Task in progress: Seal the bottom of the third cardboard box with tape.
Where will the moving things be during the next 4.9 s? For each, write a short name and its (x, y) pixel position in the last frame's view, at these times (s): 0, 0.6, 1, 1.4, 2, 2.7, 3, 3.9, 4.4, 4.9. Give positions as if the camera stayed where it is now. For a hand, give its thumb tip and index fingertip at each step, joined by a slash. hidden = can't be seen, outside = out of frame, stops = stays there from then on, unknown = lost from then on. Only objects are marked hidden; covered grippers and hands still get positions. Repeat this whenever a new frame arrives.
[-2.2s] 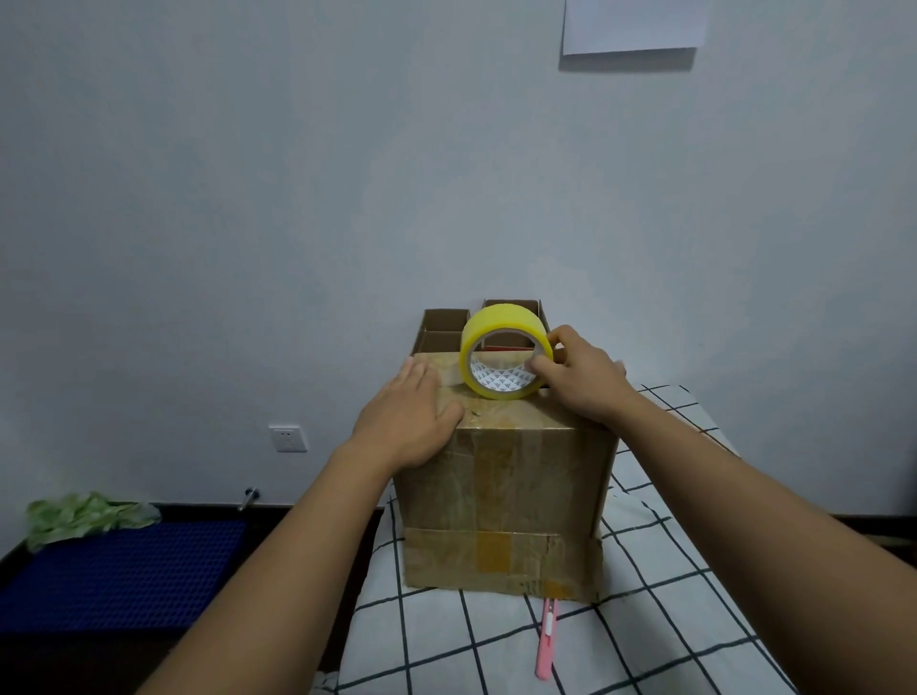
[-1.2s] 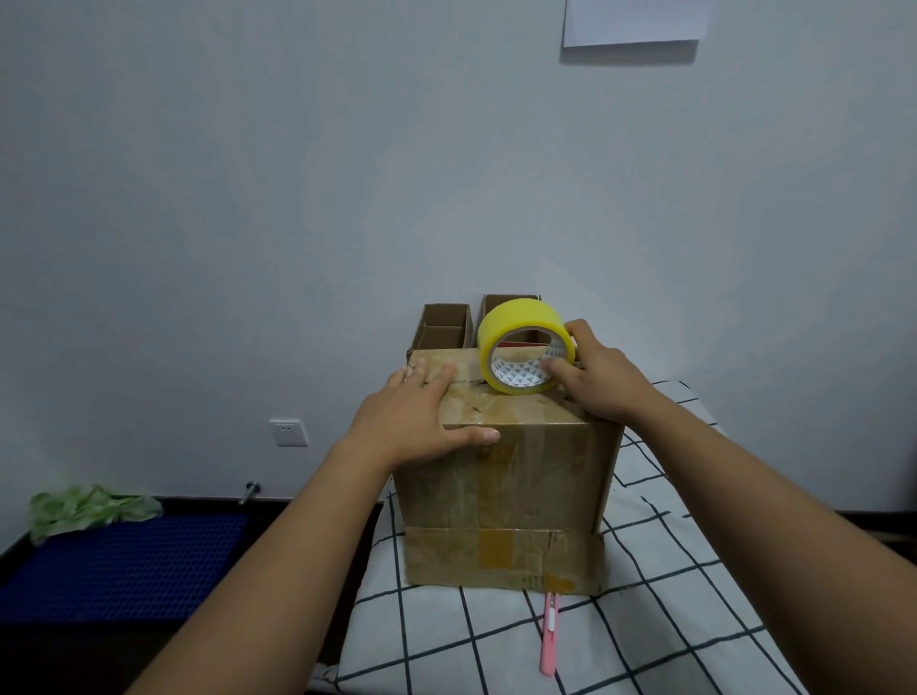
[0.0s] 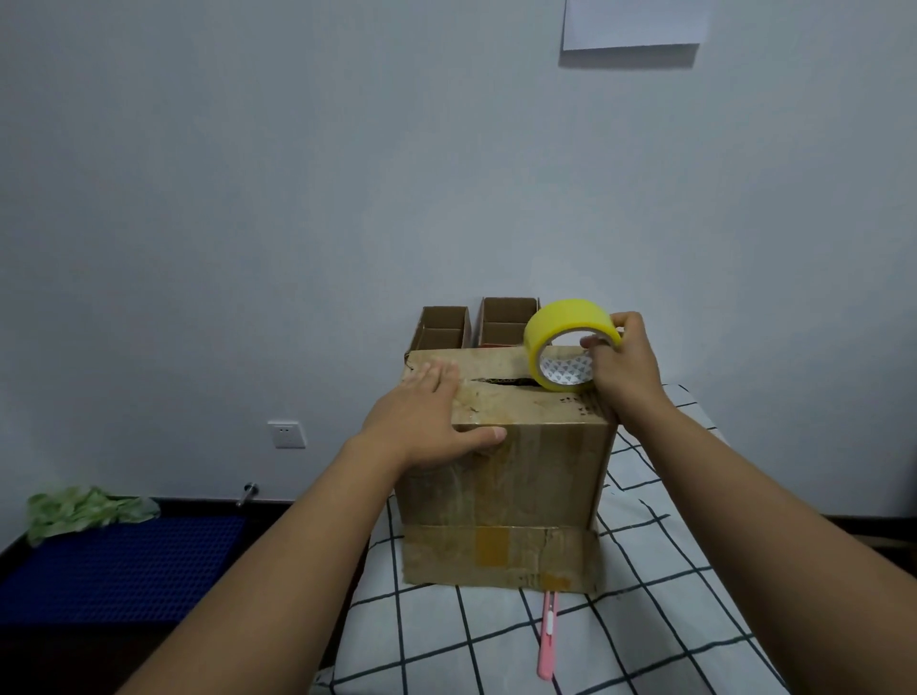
yellow roll of packing tape: (570, 345) (573, 346) (569, 347) (571, 348) (584, 343) (616, 341) (608, 341) (635, 344) (622, 341) (653, 369)
left hand: (500, 433)/(456, 359) (515, 436)/(480, 360) (524, 439)/(492, 365) (543, 445)/(500, 362) (547, 440)/(511, 369) (575, 448)/(531, 355) (577, 444)/(548, 359) (588, 446)/(559, 356) (595, 445)/(574, 364) (614, 448)/(589, 361)
right hand: (597, 335)/(602, 322) (597, 352)/(596, 340) (577, 365)/(593, 342) (596, 356)/(597, 337) (597, 357)/(602, 346) (629, 346)/(638, 334) (604, 359)/(601, 360) (649, 354)/(644, 351) (623, 364)/(614, 360) (651, 392)/(643, 385)

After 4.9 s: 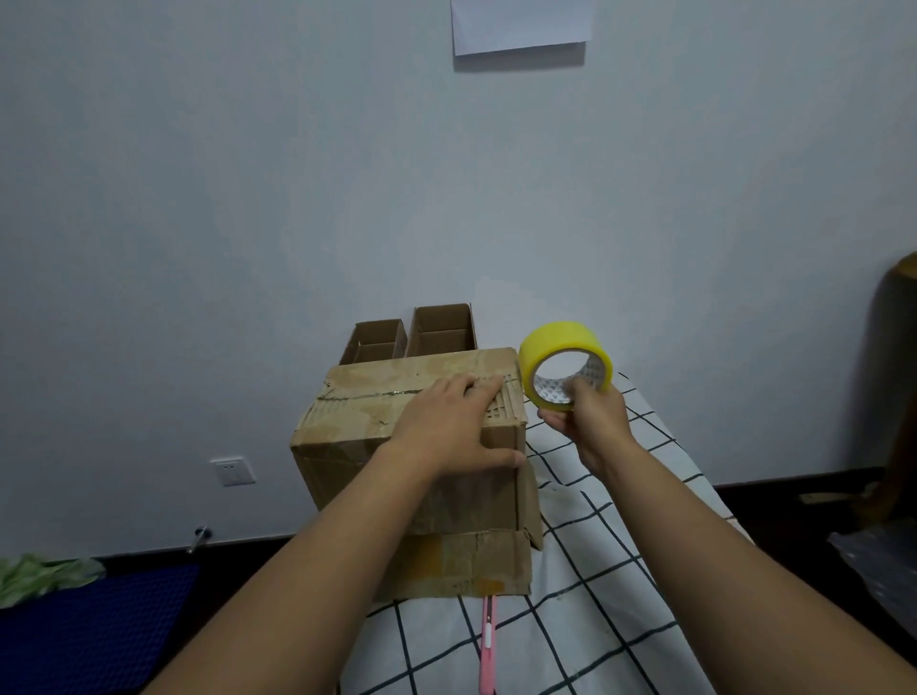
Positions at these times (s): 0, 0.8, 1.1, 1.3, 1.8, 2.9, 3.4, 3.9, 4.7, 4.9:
large worn brown cardboard box: (418, 470) (427, 461) (423, 462) (425, 466) (433, 472) (433, 471) (432, 474) (433, 473) (432, 506) (424, 504)
yellow roll of packing tape: (565, 367) (572, 373) (585, 380) (582, 394) (591, 400) (590, 417) (590, 417) (590, 417) (592, 440) (581, 437)
pink utility knife: (487, 645) (487, 645) (487, 645) (487, 645) (487, 645) (487, 645) (509, 656) (662, 498) (651, 450) (638, 440)
left hand: (527, 453)/(501, 366) (548, 418)/(525, 351) (542, 427)/(521, 359) (542, 434)/(527, 364) (552, 393)/(537, 404) (555, 423)/(538, 372) (555, 427)/(538, 377) (557, 435)/(541, 377) (558, 463)/(543, 396) (549, 460)/(532, 397)
right hand: (567, 389)/(562, 383) (567, 396)/(561, 389) (600, 407)/(592, 403) (594, 420)/(585, 415) (581, 426)/(577, 416) (512, 617)/(517, 633) (488, 654)/(488, 612) (655, 490)/(642, 466) (601, 463)/(634, 445) (596, 457)/(624, 434)

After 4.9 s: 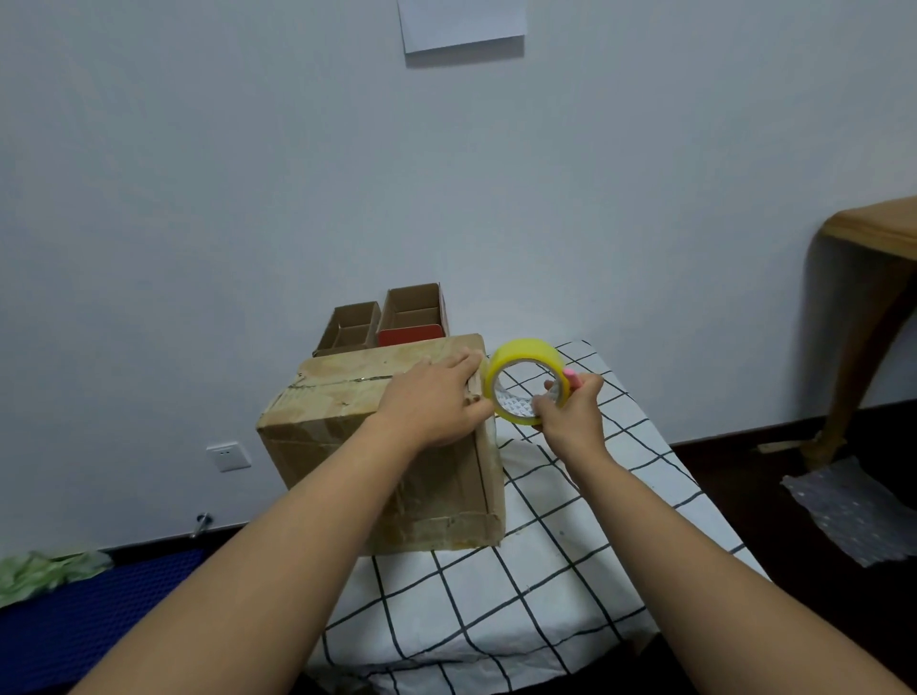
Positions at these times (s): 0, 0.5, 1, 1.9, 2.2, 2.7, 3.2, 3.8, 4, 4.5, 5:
yellow roll of packing tape: (524, 381) (521, 382) (543, 380) (523, 435) (526, 434) (526, 434) (526, 434) (526, 434) (526, 434) (534, 469) (544, 464)
pink utility knife: (573, 381) (569, 380) (591, 363) (573, 419) (606, 359) (554, 348) (543, 355) (533, 357) (540, 355) (533, 389) (576, 398)
left hand: (493, 397)/(481, 350) (484, 400)/(473, 353) (481, 399)/(481, 350) (485, 407)/(482, 362) (487, 412)/(489, 363) stops
right hand: (540, 399)/(562, 378) (538, 399)/(558, 379) (578, 388)/(585, 365) (536, 437)/(562, 419) (584, 346)/(572, 355) (539, 351)/(527, 355) (529, 357)/(514, 369) (519, 357)/(506, 367) (522, 355)/(511, 360) (534, 383)/(523, 392) (569, 393)/(559, 414)

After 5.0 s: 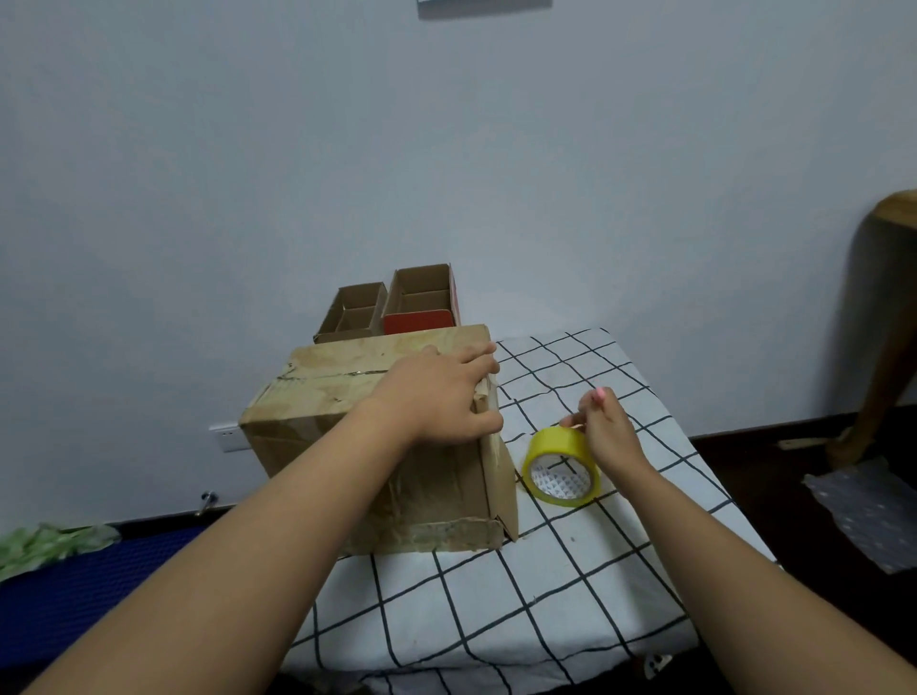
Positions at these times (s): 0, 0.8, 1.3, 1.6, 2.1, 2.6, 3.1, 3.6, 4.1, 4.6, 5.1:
large worn brown cardboard box: (390, 436) (387, 440) (385, 442) (382, 442) (385, 443) (384, 442) (381, 447) (329, 470) (343, 522) (361, 492) (388, 479)
yellow roll of packing tape: (560, 467) (580, 494) (570, 553) stops
pink utility knife: (598, 396) (614, 445) (598, 477) (557, 342) (520, 351) (516, 383) (521, 323) (498, 374) (477, 537) (465, 506) (506, 496)
left hand: (500, 411)/(502, 359) (501, 411)/(503, 359) (499, 410)/(501, 338) (496, 412)/(474, 340) (496, 416)/(475, 350) (500, 426)/(479, 342) (504, 415)/(485, 338) (402, 471)/(313, 401) (282, 515)/(272, 444) (335, 509)/(317, 461) (336, 497)/(346, 450)
right hand: (590, 389)/(578, 412) (597, 453)/(592, 466) (592, 473)/(580, 494) (537, 351)/(541, 348) (495, 378)/(514, 352) (499, 377)/(512, 389) (485, 306)/(510, 327) (447, 373)/(487, 365) (417, 543)/(449, 518) (399, 538)/(419, 479) (427, 527)/(464, 458)

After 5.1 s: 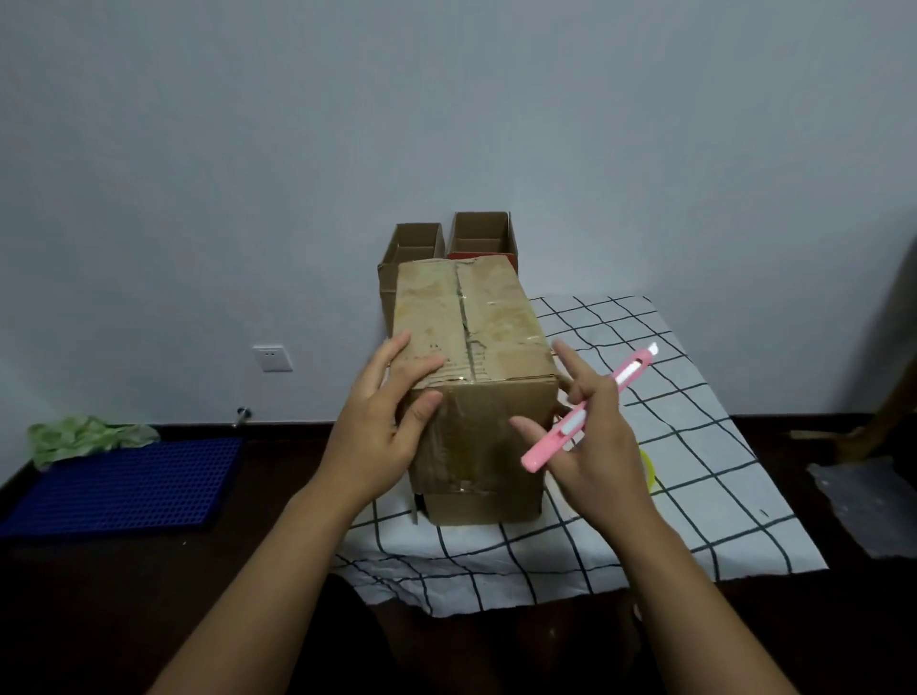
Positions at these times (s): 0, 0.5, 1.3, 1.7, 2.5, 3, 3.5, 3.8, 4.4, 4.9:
yellow roll of packing tape: (642, 470) (608, 474) (641, 294) (511, 259) (480, 242) (475, 261) (477, 266) (478, 273) stops
pink utility knife: (589, 408) (635, 492) (719, 330) (591, 280) (544, 287) (545, 300) (547, 307) (546, 316) (546, 318) (541, 325)
left hand: (437, 392)/(444, 356) (468, 427)/(458, 363) (520, 363)/(511, 302) (520, 296)/(475, 206) (464, 296)/(426, 220) (452, 291)/(434, 222) (450, 283)/(439, 241) (459, 301)/(442, 260) (462, 300)/(448, 246) (457, 302)/(446, 261)
right hand: (513, 427)/(552, 373) (625, 522)/(610, 488) (657, 356)/(663, 323) (528, 309)/(541, 278) (507, 327)/(501, 284) (499, 337)/(501, 300) (505, 345)/(505, 307) (507, 349)/(505, 316) stops

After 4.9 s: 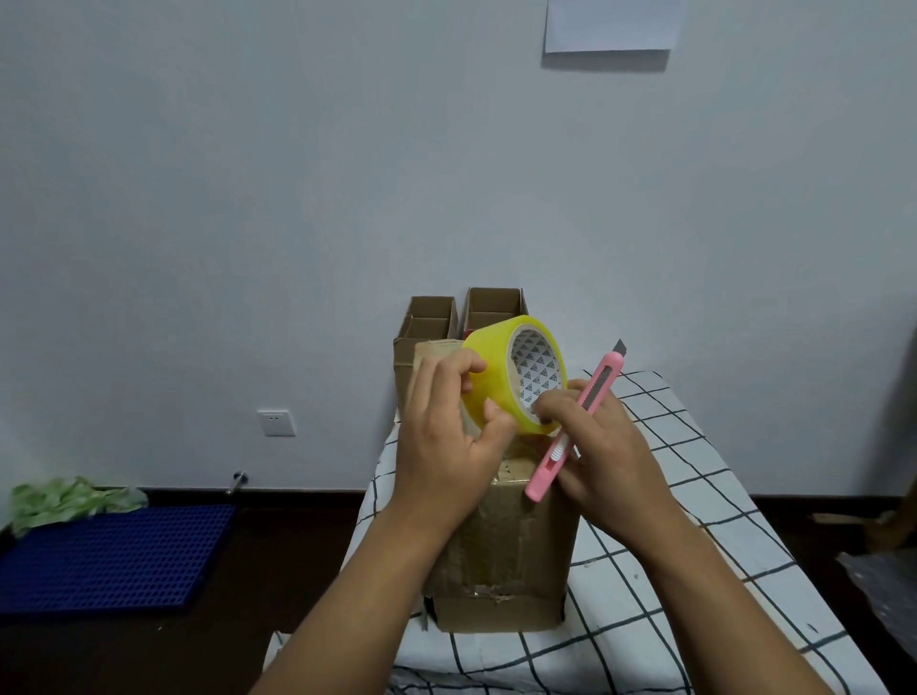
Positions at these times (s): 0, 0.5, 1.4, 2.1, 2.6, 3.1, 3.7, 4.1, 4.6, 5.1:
yellow roll of packing tape: (514, 374) (505, 368) (501, 370) (499, 373) (496, 372) (494, 373) (490, 364) (491, 367) (491, 357) (503, 352)
pink utility knife: (575, 424) (560, 416) (554, 417) (550, 418) (549, 415) (546, 416) (551, 406) (558, 398) (578, 365) (596, 360)
left hand: (492, 402)/(482, 361) (477, 355)/(499, 349) (482, 358)/(514, 349) (484, 368)/(514, 344) (478, 390)/(507, 338) (475, 371)/(503, 344) (462, 373)/(449, 308) (446, 352)/(453, 347) (416, 327)/(430, 340) (424, 316)/(436, 340)
right hand: (541, 449)/(535, 419) (525, 444)/(522, 413) (526, 446)/(517, 413) (530, 445)/(516, 417) (528, 443)/(519, 419) (522, 446)/(513, 417) (512, 435)/(511, 402) (515, 422)/(513, 391) (540, 380)/(525, 337) (536, 390)/(546, 310)

